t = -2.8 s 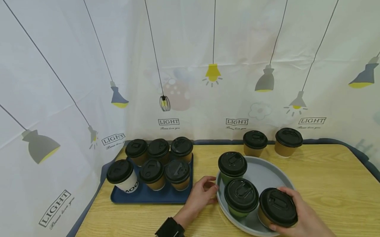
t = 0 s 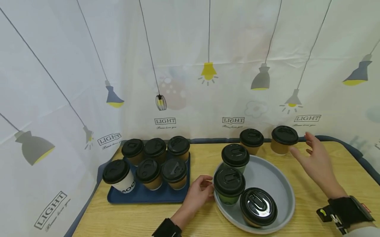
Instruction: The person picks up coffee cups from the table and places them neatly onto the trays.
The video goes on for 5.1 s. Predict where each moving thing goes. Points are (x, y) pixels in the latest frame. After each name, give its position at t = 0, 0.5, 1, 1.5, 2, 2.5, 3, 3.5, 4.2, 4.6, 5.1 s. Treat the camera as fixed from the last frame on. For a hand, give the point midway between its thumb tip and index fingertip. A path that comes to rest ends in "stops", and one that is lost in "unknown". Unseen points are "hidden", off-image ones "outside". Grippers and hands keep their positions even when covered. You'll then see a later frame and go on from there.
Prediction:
large brown paper cup with black lid: (284, 140) (282, 139) (281, 139) (283, 139) (289, 140) (297, 153) (298, 168) (294, 187) (287, 195) stops
right hand: (293, 139) (281, 132) (278, 132) (280, 132) (284, 134) (292, 146) (292, 161) (289, 179) (278, 188) stops

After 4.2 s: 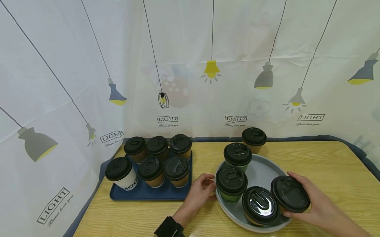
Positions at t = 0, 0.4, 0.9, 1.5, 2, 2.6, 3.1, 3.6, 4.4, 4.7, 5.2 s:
small brown paper cup with black lid: (254, 140) (254, 140) (254, 140) (254, 140) (254, 140) (254, 140) (254, 140) (253, 140) (273, 140) (274, 150) (270, 162)
left hand: (216, 177) (216, 177) (216, 177) (217, 185) (216, 180) (217, 180) (216, 180) (216, 180) (216, 179) (216, 178) (215, 176)
right hand: (281, 187) (279, 186) (280, 186) (296, 175) (300, 161) (284, 143) (260, 137) (247, 137) (267, 137) (268, 147) (264, 157)

